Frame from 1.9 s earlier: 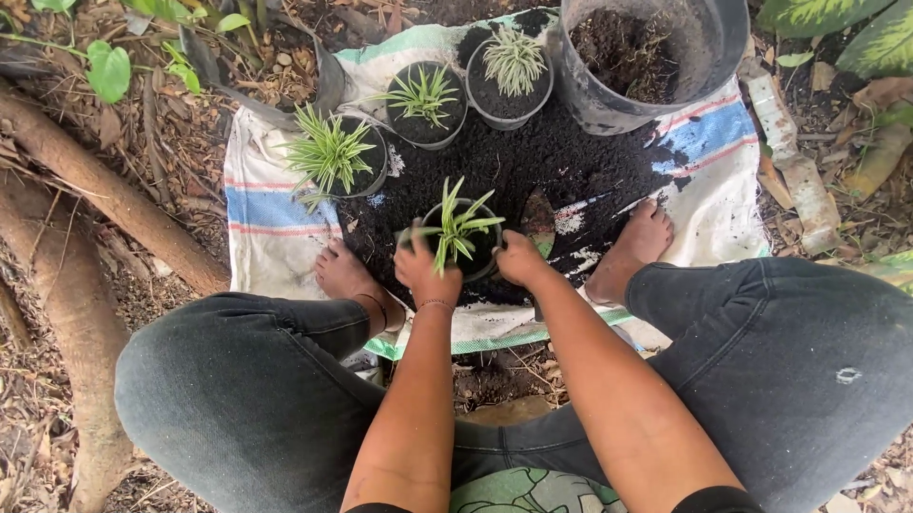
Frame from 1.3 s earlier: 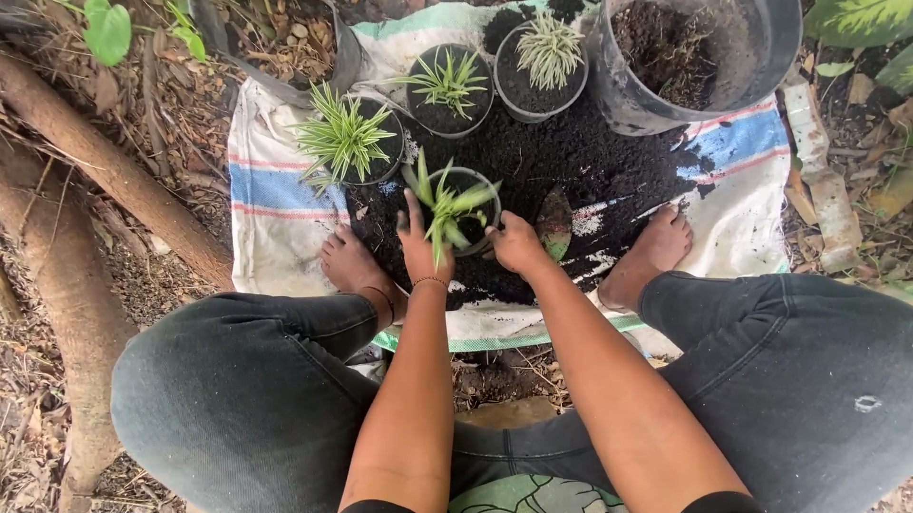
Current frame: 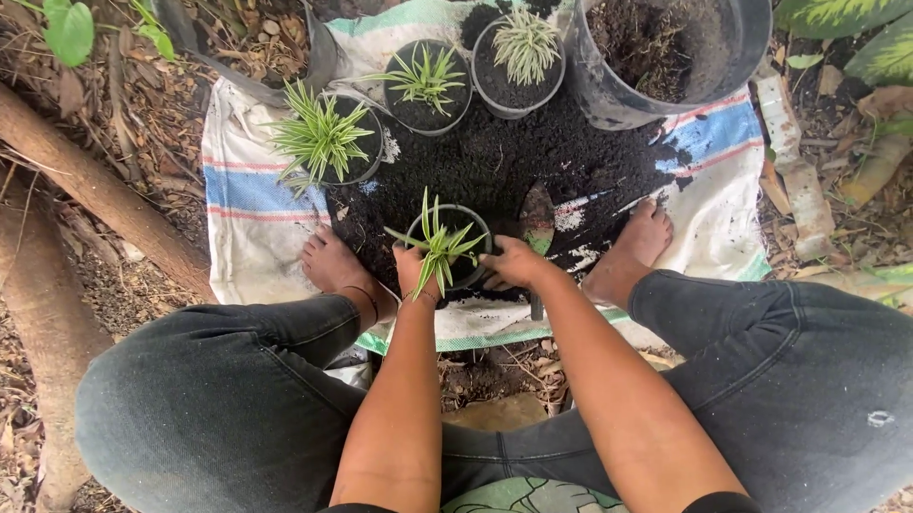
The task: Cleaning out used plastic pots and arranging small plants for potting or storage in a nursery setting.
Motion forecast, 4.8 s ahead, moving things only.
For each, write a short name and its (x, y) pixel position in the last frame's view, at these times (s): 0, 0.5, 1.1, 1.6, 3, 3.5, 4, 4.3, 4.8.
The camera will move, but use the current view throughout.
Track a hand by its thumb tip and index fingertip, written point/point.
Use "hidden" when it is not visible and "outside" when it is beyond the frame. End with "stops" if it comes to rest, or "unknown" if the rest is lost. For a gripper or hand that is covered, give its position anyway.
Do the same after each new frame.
small pot with striped spider plant: (448, 247) (421, 199) (402, 214) (398, 217) (398, 207) (392, 212) (390, 219) (385, 216) (392, 211)
green garden trowel with black handle: (538, 239) (538, 239) (558, 237) (546, 233) (526, 280) (518, 259) (490, 255) (494, 251) (500, 264)
left hand: (450, 246)/(426, 237) (410, 214)/(403, 216) (386, 241)/(361, 215) (405, 236)/(384, 227) (398, 220)/(381, 207) (400, 219)/(375, 216) (404, 220)/(376, 217) (395, 222)/(367, 215) (403, 215)/(377, 216)
right hand: (485, 258)/(491, 245) (461, 207)/(466, 210) (551, 253)/(579, 243) (539, 258)/(556, 270) (544, 294)/(559, 286) (530, 284)/(546, 281) (497, 276)/(510, 276) (508, 265)/(523, 269) (517, 279)/(529, 281)

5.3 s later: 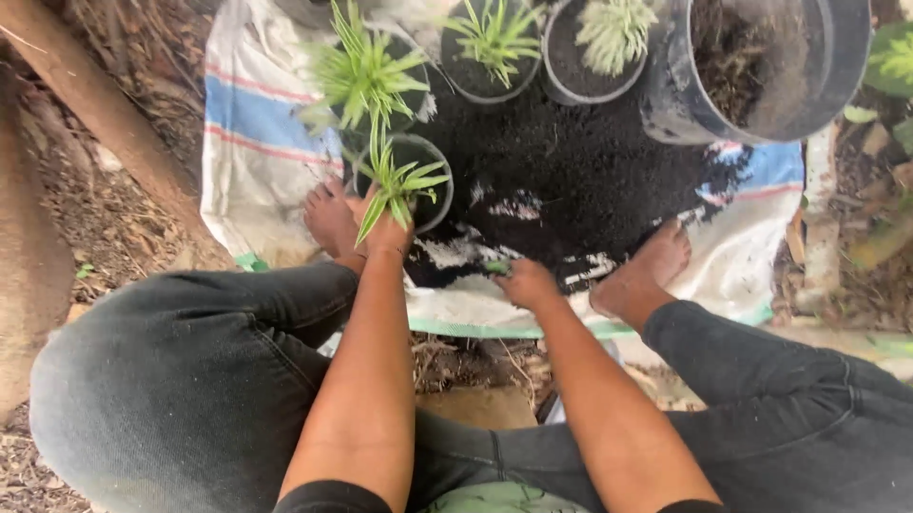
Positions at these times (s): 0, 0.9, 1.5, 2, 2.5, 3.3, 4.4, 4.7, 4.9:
small pot with striped spider plant: (402, 182) (393, 198) (389, 196) (387, 196) (411, 200) (436, 188) (450, 192) (453, 186) (457, 184)
green garden trowel with black handle: (489, 259) (519, 211) (535, 236) (539, 205) (509, 204) (603, 211) (582, 243) (557, 211) (545, 197)
left hand: (398, 194)/(356, 189) (409, 190)/(381, 202) (403, 196)/(377, 199) (392, 200)/(347, 190) (409, 214)/(382, 190) (423, 223)/(421, 208) (428, 196)/(414, 188) (438, 186)/(430, 185) (456, 190)/(444, 185)
right hand: (501, 278)/(513, 279) (510, 231)/(517, 243) (529, 253)/(534, 269) (524, 223)/(532, 236) (494, 231)/(498, 250) (576, 239)/(585, 241) (570, 268)/(588, 264) (556, 248)/(573, 231) (545, 239)/(560, 219)

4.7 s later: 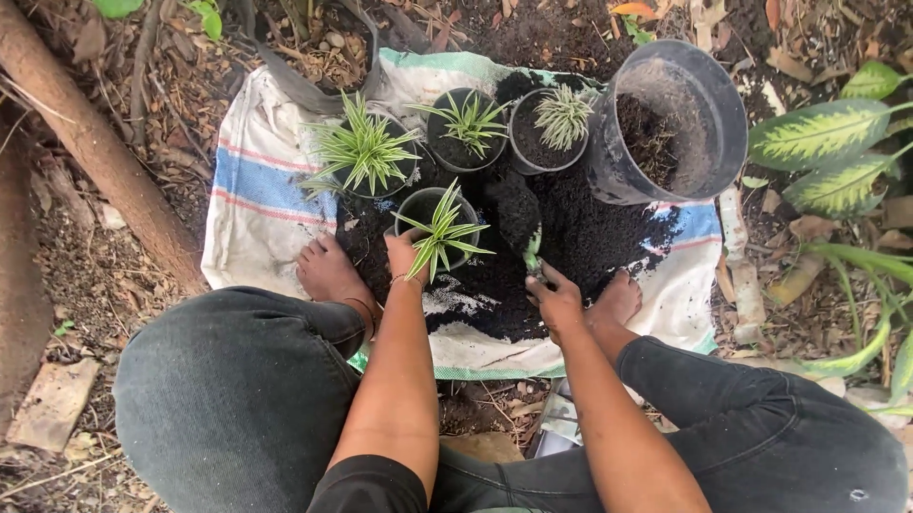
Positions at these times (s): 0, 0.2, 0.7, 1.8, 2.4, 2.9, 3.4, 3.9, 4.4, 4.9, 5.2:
green garden trowel with black handle: (529, 247) (518, 235) (513, 233) (554, 269) (547, 275) (506, 238) (570, 241) (541, 276) (532, 280) (526, 276) (526, 274)
left hand: (424, 229)/(416, 229) (440, 232)/(429, 229) (458, 239)/(435, 230) (439, 254)/(430, 239) (437, 235)/(396, 224) (444, 233)/(409, 217) (439, 241)/(427, 226) (430, 250)/(420, 231) (432, 247)/(426, 229) (421, 233)/(409, 213) (412, 222)/(390, 211)
right hand: (531, 278)/(543, 264) (521, 270)/(532, 254) (513, 270)/(525, 247) (542, 291)/(560, 285) (539, 302)/(551, 297) (505, 273)/(519, 251) (548, 279)/(567, 274) (514, 296)/(531, 298) (507, 282)/(515, 289) (507, 282)/(508, 288) (507, 285)/(505, 289)

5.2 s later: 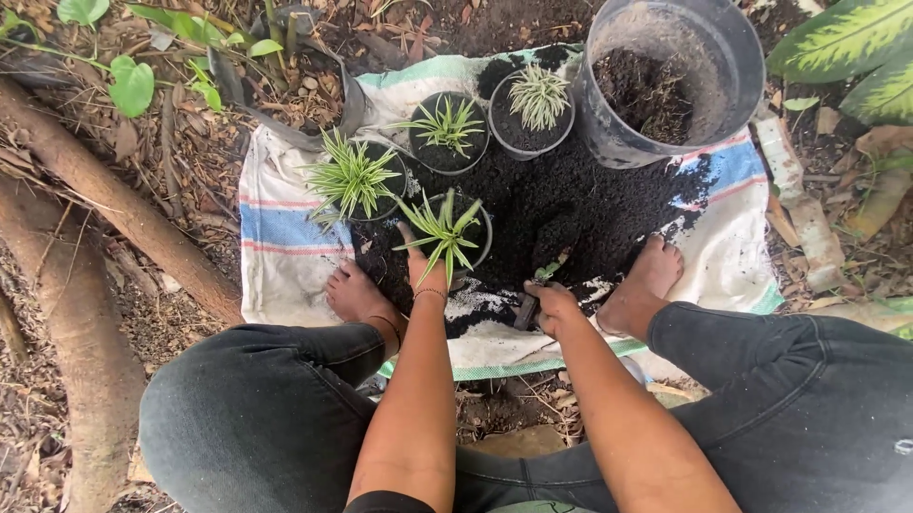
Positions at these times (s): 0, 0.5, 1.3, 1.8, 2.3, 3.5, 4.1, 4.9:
small pot with striped spider plant: (452, 235) (462, 243) (460, 240) (467, 242) (467, 237) (481, 221) (491, 218) (482, 217)
green garden trowel with black handle: (548, 268) (509, 288) (498, 275) (526, 259) (581, 245) (511, 270) (473, 260) (510, 266)
left hand: (412, 242)/(393, 237) (461, 250)/(411, 224) (476, 242)/(413, 218) (471, 241)/(416, 227) (466, 262)/(442, 251) (458, 243)/(462, 246) (473, 244)/(475, 246) (465, 242)/(443, 234)
right hand: (529, 283)/(530, 287) (477, 288)/(502, 289) (465, 299)/(501, 295) (495, 294)/(521, 290) (543, 277)/(553, 282) (535, 277)/(527, 275) (505, 271)/(529, 272) (528, 296)/(537, 298)

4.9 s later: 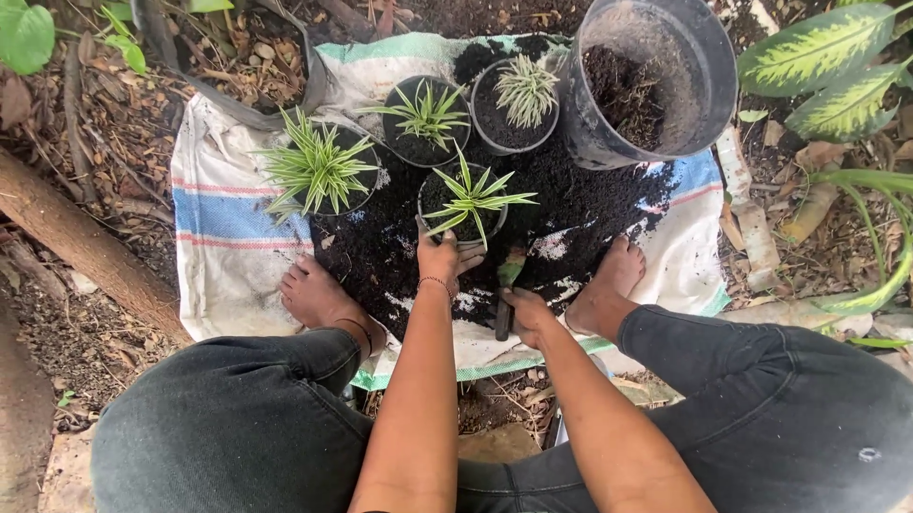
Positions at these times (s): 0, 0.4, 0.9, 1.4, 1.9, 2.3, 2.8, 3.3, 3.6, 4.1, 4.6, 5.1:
small pot with striped spider plant: (462, 205) (462, 212) (472, 225) (466, 218) (467, 212) (475, 217) (474, 226) (480, 233) (477, 234) (478, 223) (478, 224) (480, 235)
green garden trowel with black handle: (512, 264) (522, 264) (545, 234) (527, 252) (541, 251) stops
left hand: (445, 231)/(419, 220) (446, 235)/(422, 224) (458, 241)/(439, 220) (469, 240)/(442, 223) (447, 246)/(428, 231) (447, 245)/(429, 228) (480, 264)/(428, 226) (439, 216)/(430, 224) (442, 215)/(430, 225) (450, 195)/(435, 217) (447, 195)/(437, 216) (444, 231)/(423, 237)
right hand: (501, 287)/(508, 288) (509, 288)/(504, 290) (544, 262)/(549, 258) (510, 286)/(526, 277) (530, 210)/(530, 213) (500, 234)/(505, 228) (501, 255)/(512, 240) (511, 254)/(507, 266) (514, 205)/(510, 213) (482, 196)/(489, 210) (468, 215)/(485, 216) (498, 259)/(520, 232)

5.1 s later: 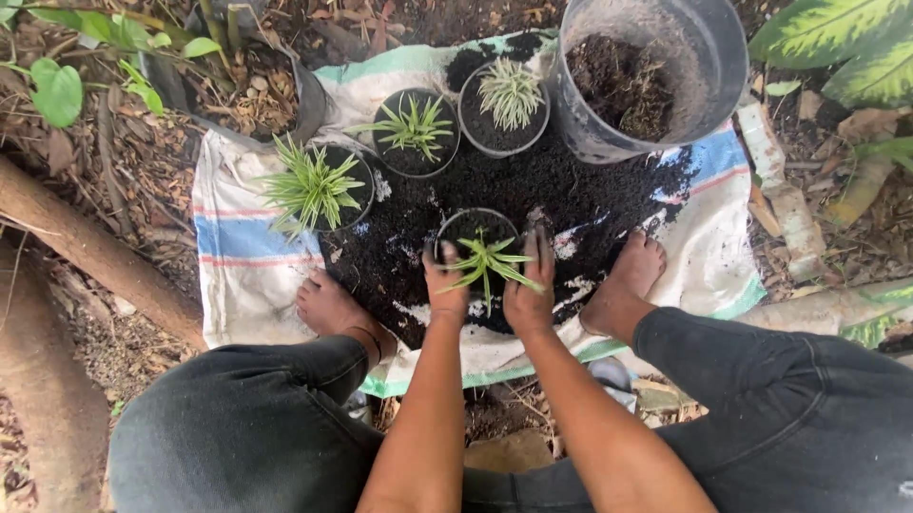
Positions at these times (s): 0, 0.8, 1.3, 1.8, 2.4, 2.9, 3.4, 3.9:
left hand: (450, 245)/(432, 251) (477, 272)/(473, 235) (470, 269)/(480, 232) (450, 268)/(421, 241) (479, 282)/(471, 283) (435, 300)/(427, 285) (472, 329)/(464, 276) (447, 288)/(468, 219)
right hand: (510, 269)/(531, 241) (491, 295)/(498, 240) (490, 262)/(495, 235) (475, 285)/(488, 245) (500, 259)/(511, 250) (527, 269)/(529, 266) (516, 311)/(495, 272) (521, 265)/(484, 227)

